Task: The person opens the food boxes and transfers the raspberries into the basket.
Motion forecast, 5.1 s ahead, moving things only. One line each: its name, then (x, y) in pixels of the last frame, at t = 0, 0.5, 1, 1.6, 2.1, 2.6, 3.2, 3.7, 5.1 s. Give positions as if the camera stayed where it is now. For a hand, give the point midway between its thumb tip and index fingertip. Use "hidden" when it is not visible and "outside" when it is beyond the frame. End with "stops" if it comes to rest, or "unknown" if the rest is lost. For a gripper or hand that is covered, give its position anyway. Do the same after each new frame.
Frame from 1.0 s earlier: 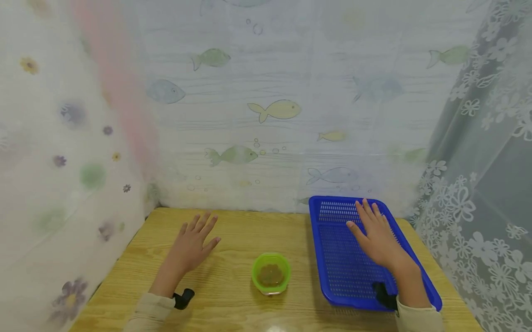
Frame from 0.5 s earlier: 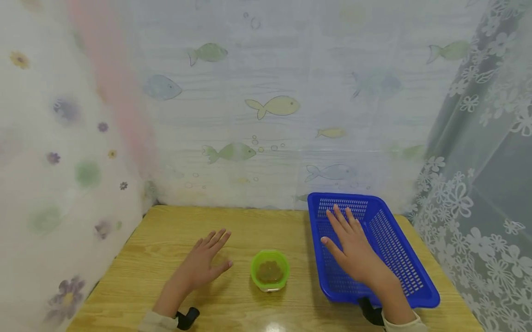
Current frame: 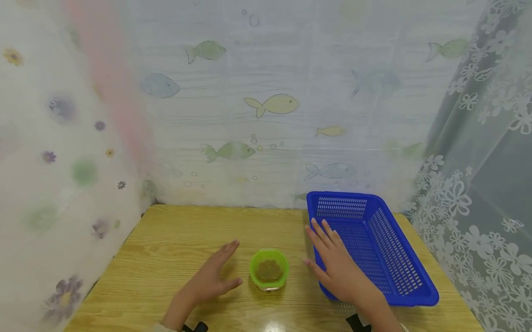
left hand: (238, 259) (245, 266) (250, 267) (261, 268) stops
right hand: (301, 241) (281, 264) (269, 283) (267, 277) (265, 277) (266, 278) (266, 278) (264, 278) (271, 283)

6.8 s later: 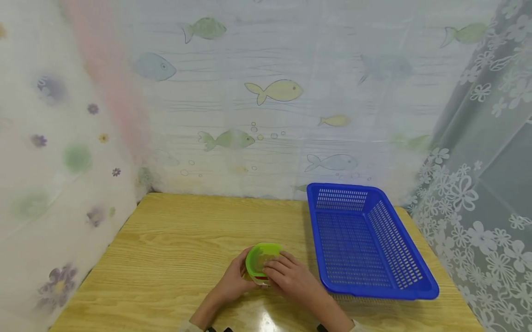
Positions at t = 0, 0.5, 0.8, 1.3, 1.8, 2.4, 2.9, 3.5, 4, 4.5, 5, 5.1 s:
green plastic lid: (265, 259) (265, 255) (266, 251) (272, 237) (272, 228) stops
right hand: (263, 274) (262, 265) (263, 259) (270, 242) (275, 230) (278, 221) (275, 219) (276, 216) stops

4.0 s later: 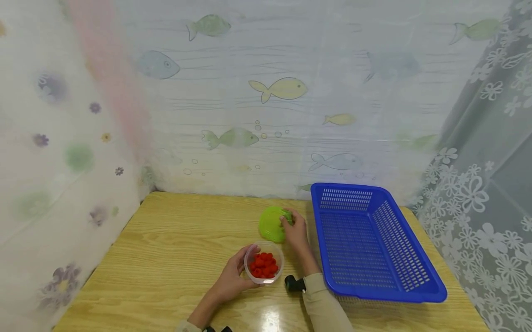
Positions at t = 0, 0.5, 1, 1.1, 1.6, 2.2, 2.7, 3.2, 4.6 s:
right hand: (280, 213) (282, 220) (282, 216) (282, 216) (281, 217) (281, 218) (282, 217) (280, 215) (265, 225)

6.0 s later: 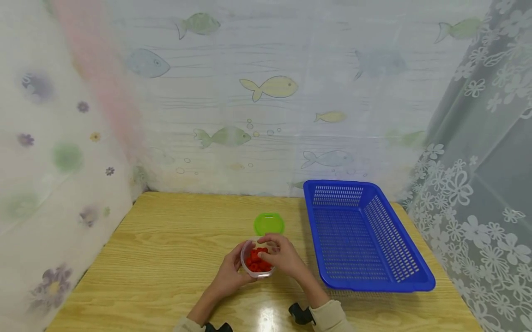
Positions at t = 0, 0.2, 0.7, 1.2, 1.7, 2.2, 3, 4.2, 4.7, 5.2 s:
right hand: (255, 249) (254, 250) (252, 257) (252, 257) (251, 256) (252, 255) (254, 251) (261, 247) (262, 244) (265, 243)

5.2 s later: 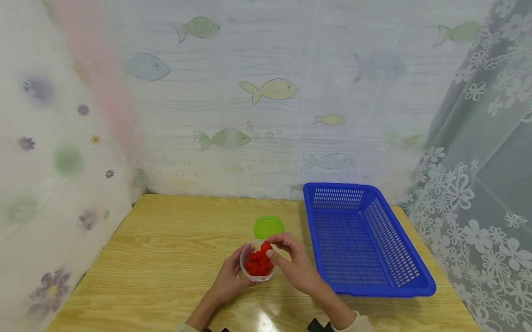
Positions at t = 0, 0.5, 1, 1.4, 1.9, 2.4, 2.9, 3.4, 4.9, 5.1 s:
red raspberry: (266, 247) (281, 237) (300, 220) (313, 208) (325, 198) (331, 194) (333, 192) (332, 195) (350, 213) (350, 213)
right hand: (264, 246) (279, 237) (297, 220) (310, 208) (322, 199) (328, 194) (331, 192) (331, 194) (300, 203) (286, 218)

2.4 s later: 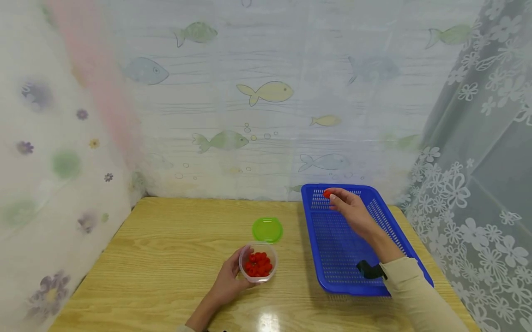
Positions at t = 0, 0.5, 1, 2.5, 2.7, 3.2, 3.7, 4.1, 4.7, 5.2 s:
red raspberry: (328, 194) (331, 192) (330, 195) (348, 213) stops
right hand: (325, 194) (329, 192) (329, 194) (298, 203) (284, 218) (261, 245) (258, 253) (254, 258) stops

